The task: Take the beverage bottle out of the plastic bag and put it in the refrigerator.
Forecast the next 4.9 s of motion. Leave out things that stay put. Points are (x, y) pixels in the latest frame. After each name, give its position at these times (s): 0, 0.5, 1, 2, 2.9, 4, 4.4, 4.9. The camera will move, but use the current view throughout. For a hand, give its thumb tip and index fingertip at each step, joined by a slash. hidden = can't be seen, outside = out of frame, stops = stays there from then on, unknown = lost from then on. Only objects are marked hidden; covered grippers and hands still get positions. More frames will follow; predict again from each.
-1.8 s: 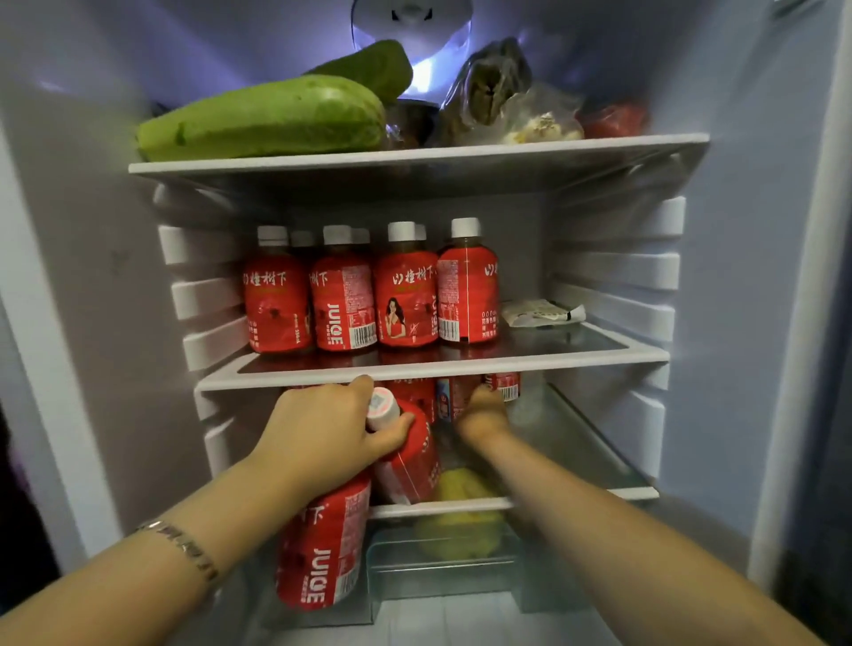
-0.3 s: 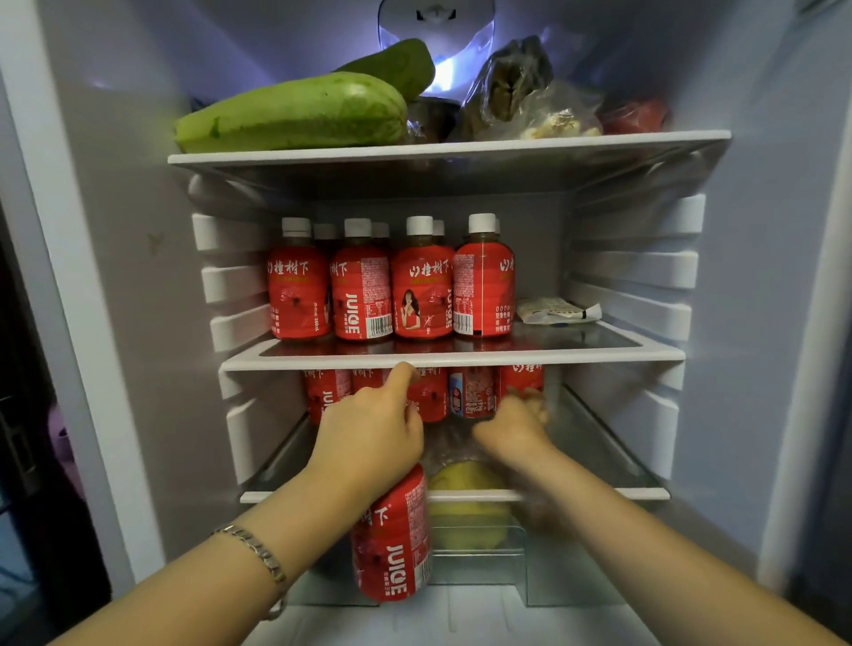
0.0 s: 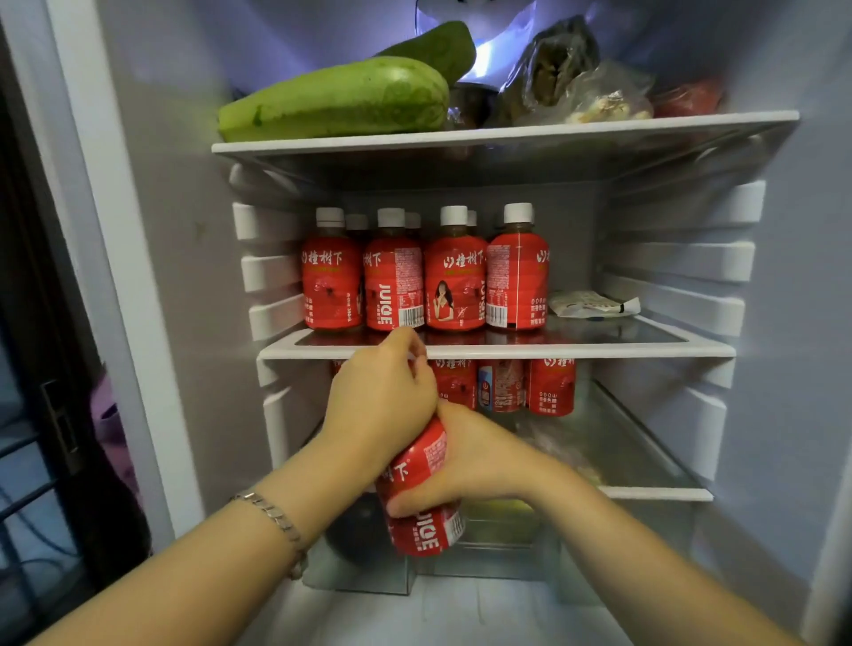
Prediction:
red juice bottle with white cap: (419, 482) (378, 418) (383, 381) hidden hidden hidden hidden hidden
left hand: (426, 347)/(426, 349) (324, 437)/(324, 354) (295, 451)/(312, 380) unknown
right hand: (389, 512)/(382, 428) (340, 427)/(388, 373) (333, 412)/(339, 405) unknown

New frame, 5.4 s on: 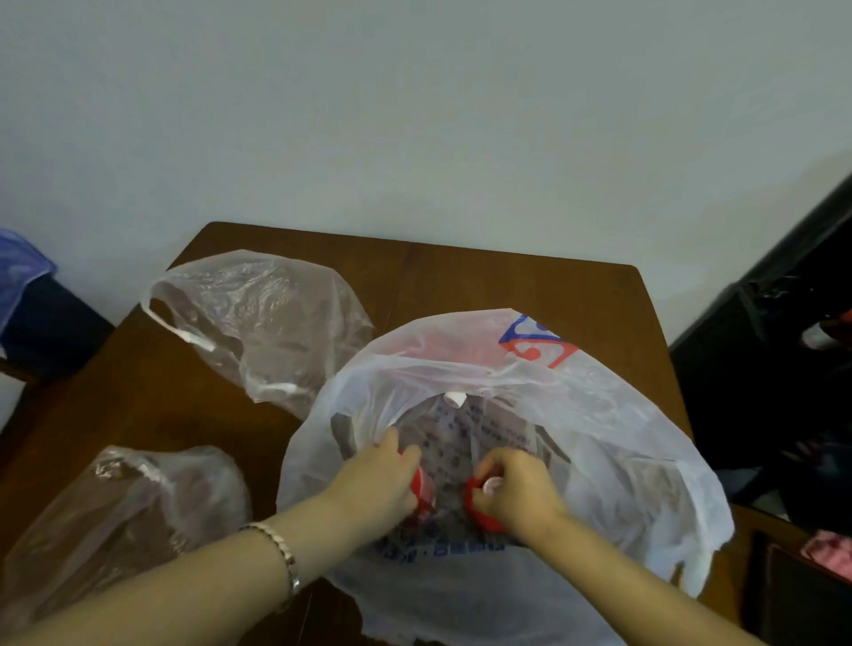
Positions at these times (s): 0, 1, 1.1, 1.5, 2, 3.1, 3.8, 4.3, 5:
red juice bottle with white cap: (419, 490) (400, 564) (382, 556) (330, 548) (333, 559) hidden hidden hidden hidden
red juice bottle with white cap: (485, 502) (475, 502) (453, 483) (404, 470) (416, 474) hidden hidden hidden hidden
red juice bottle with white cap: (457, 396) (457, 396) (468, 379) (476, 382) (498, 483) hidden hidden hidden hidden
left hand: (417, 475)/(417, 453) (478, 496)/(449, 466) (457, 491)/(436, 448) (414, 465)/(393, 439) (426, 469)/(401, 436) unknown
right hand: (482, 488)/(475, 487) (483, 445)/(467, 425) (467, 433)/(454, 391) (458, 413)/(458, 389) (468, 443)/(489, 426) unknown

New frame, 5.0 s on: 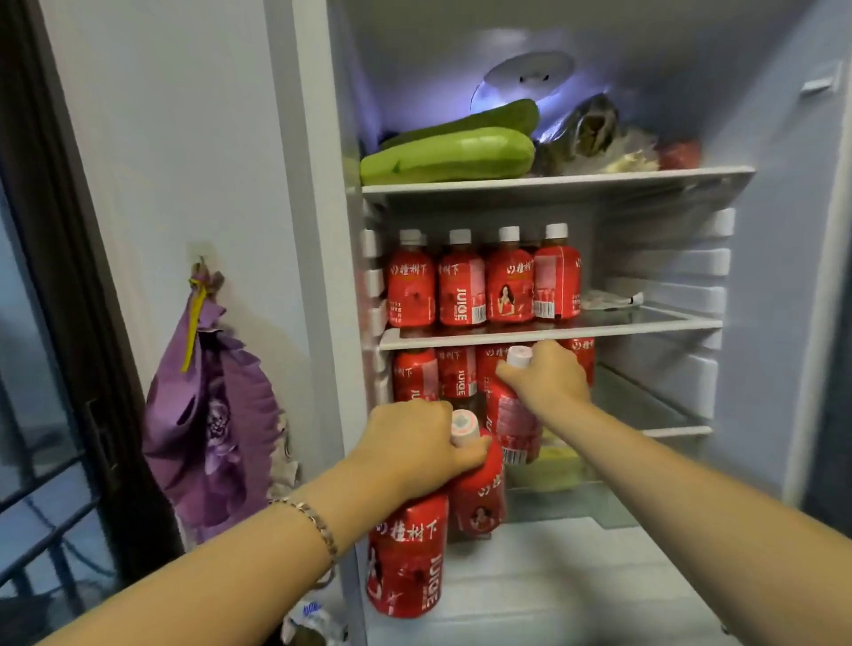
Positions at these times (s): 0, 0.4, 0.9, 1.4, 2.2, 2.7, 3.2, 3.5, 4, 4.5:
red juice bottle with white cap: (406, 549) (420, 502) (426, 505) (465, 465) (522, 415) (578, 387) (548, 368) (558, 368) hidden hidden
red juice bottle with white cap: (475, 484) (473, 455) (471, 458) (533, 402) (522, 382) (516, 371) (516, 371) (516, 371) hidden hidden
red juice bottle with white cap: (513, 413) (483, 385) (466, 373) (466, 373) (466, 373) (466, 373) (466, 373) (466, 373) hidden hidden
left hand: (494, 426)/(450, 431) (491, 409)/(456, 410) (484, 414)/(450, 418) (482, 359)/(462, 380) (533, 311)/(523, 342) (514, 400)/(528, 367) (516, 405)/(519, 374) (621, 435)/(601, 440) unknown
right hand: (499, 360)/(519, 366) (460, 421)/(491, 397) (485, 469)/(460, 388) (501, 391)/(520, 367) (486, 442)/(495, 371) (543, 392)/(575, 356) (531, 390)/(546, 370) (660, 446)/(663, 461) unknown

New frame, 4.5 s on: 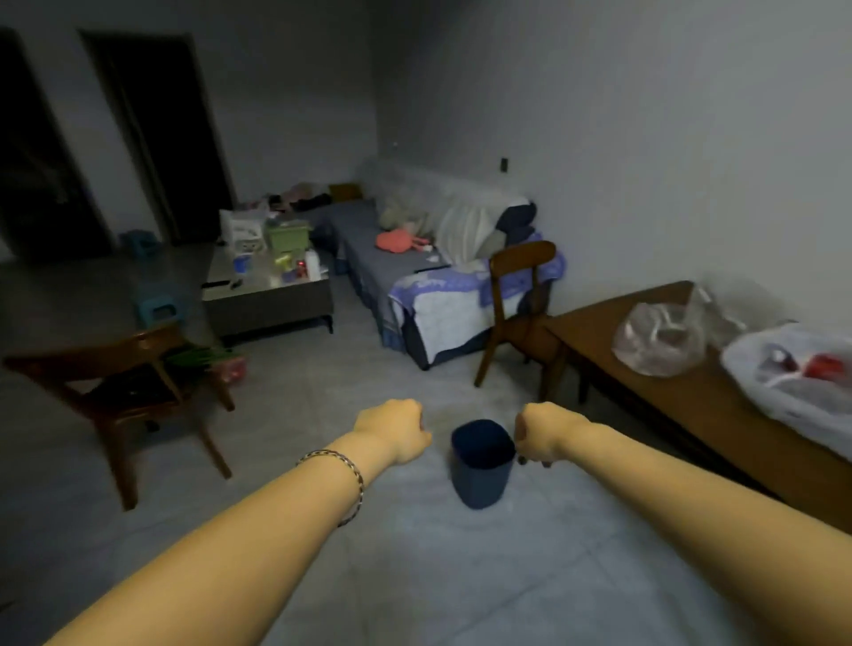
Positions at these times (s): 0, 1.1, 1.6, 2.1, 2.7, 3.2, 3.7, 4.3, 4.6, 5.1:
red juice bottle with white cap: (821, 366) (821, 366) (821, 366) (811, 365) (849, 336) (820, 296) (625, 338) outside hidden hidden
large white plastic shopping bag: (796, 380) (796, 380) outside outside outside outside hidden hidden hidden hidden
left hand: (426, 429)/(417, 429) (802, 340)/(818, 336) (825, 356)/(838, 348) (797, 337)/(810, 335) (806, 325)/(807, 330) (774, 293)/(765, 300) (580, 349)/(565, 355) outside unknown
right hand: (517, 445)/(525, 457) outside outside/(841, 339) (819, 374)/(812, 352) (828, 335)/outside (800, 302)/(810, 279) (628, 351)/(605, 316) outside unknown

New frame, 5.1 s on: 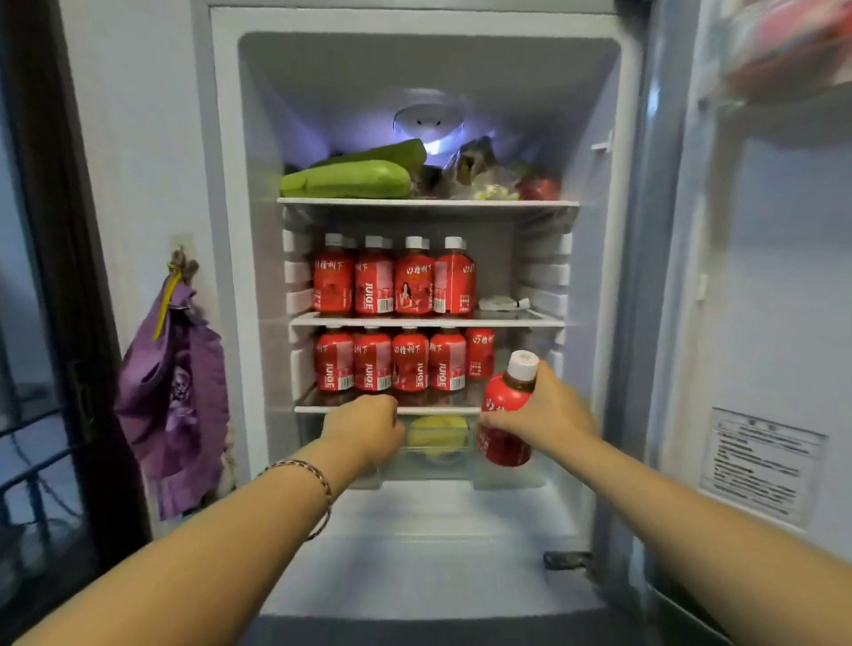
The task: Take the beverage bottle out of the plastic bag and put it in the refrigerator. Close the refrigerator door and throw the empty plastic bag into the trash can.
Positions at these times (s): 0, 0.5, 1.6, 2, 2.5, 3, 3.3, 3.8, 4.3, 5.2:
red juice bottle with white cap: (507, 413) (490, 379) (480, 355) (480, 355) (480, 355) (480, 355) (480, 355) hidden hidden hidden
grey refrigerator door with shelves and magnets: (765, 306) (765, 306) (765, 306) (765, 306) (765, 306) outside (847, 356) (560, 350) (516, 302) (540, 282)
left hand: (398, 415)/(393, 420) (407, 385)/(401, 390) (453, 417)/(449, 423) (700, 607)/(691, 607) outside unknown
right hand: (477, 420)/(512, 375) (462, 362)/(495, 350) (514, 408)/(517, 419) outside unknown

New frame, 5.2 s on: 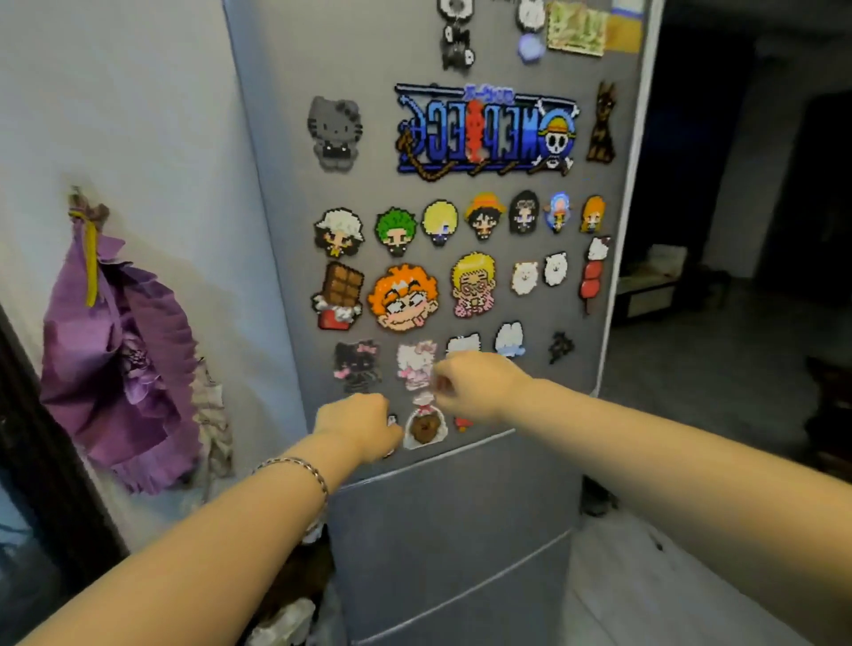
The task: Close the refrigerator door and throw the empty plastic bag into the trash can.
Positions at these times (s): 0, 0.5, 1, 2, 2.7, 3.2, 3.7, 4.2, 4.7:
left hand: (397, 418)/(379, 423) outside unknown
right hand: (434, 390)/(438, 387) outside unknown

